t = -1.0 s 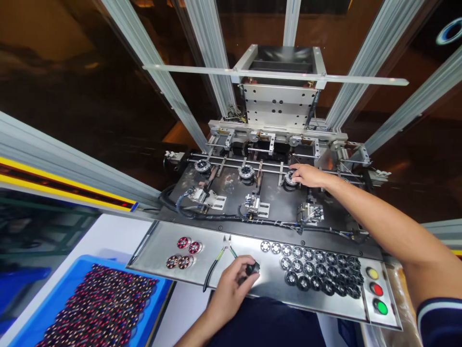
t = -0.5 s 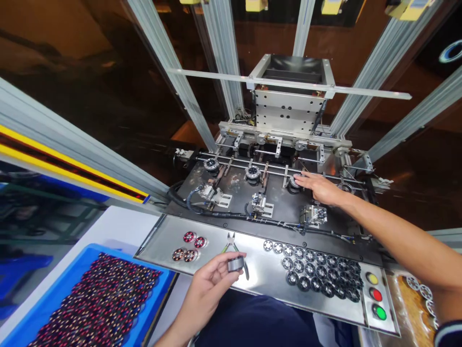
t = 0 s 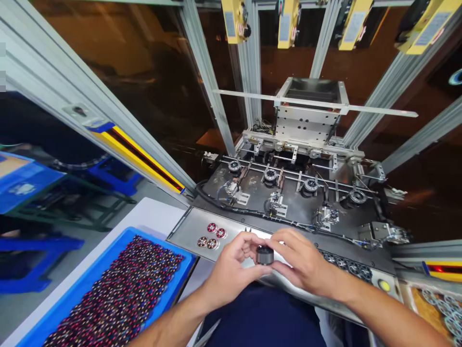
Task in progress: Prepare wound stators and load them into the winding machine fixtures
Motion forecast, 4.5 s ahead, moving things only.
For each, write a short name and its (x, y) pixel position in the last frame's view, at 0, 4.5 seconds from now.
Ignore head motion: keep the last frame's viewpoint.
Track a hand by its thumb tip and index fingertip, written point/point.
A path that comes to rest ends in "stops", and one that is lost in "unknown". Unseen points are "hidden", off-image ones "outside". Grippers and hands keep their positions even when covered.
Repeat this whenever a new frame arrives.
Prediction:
black unwound stator core: (265, 254) (358, 197)
right hand: (275, 265)/(262, 241) (329, 195)/(310, 188)

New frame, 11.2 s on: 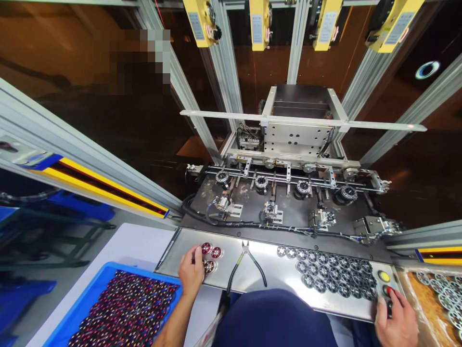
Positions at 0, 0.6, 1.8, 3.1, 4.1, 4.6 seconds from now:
left hand: (198, 249)/(200, 246) (198, 250)/(200, 246) (198, 250)/(200, 247) (199, 249)/(200, 246) (188, 251)/(193, 247) (161, 268)/(162, 261)
right hand: (378, 299)/(389, 287) (379, 299)/(388, 287) (379, 299)/(389, 288) (378, 304)/(390, 288) (363, 262)/(364, 246) (219, 186)/(218, 181)

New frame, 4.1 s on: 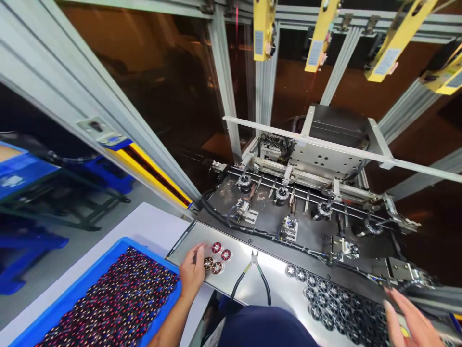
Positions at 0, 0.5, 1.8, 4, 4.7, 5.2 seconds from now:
left hand: (202, 248)/(205, 245) (177, 260)/(178, 253) (242, 192)/(247, 182) (277, 210)/(285, 197) (308, 212)/(310, 201) (326, 230)/(330, 213)
right hand: (386, 311)/(390, 293) (241, 190)/(241, 185) (244, 173)/(247, 174) (282, 188)/(284, 188) (348, 217)/(348, 213) (329, 211)/(330, 209)

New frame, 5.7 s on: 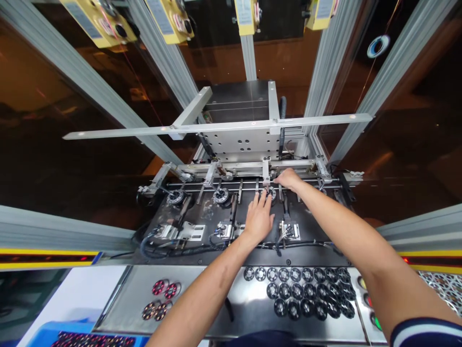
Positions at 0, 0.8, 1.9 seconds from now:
left hand: (271, 216)/(272, 195) (287, 205)/(291, 195) (308, 218)/(323, 198)
right hand: (270, 182)/(274, 180) (318, 196)/(323, 197) unknown

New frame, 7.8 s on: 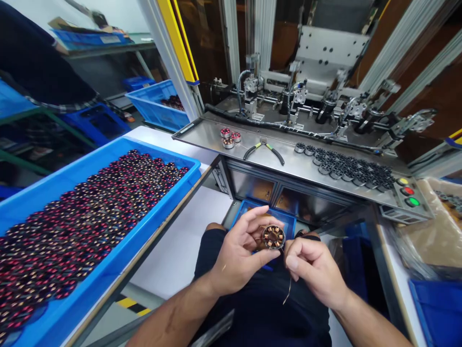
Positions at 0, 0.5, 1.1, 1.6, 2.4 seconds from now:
copper-wound stator: (273, 237) (280, 242) (280, 245) (277, 247) (277, 242)
left hand: (279, 253)/(271, 212) (285, 253)/(286, 227) (291, 261)/(288, 231) (284, 258)/(284, 234) (284, 256)/(284, 228)
right hand: (286, 257)/(293, 272) (289, 255)/(294, 259) (296, 251)/(297, 259) (298, 240)/(293, 249) (291, 253)/(293, 250)

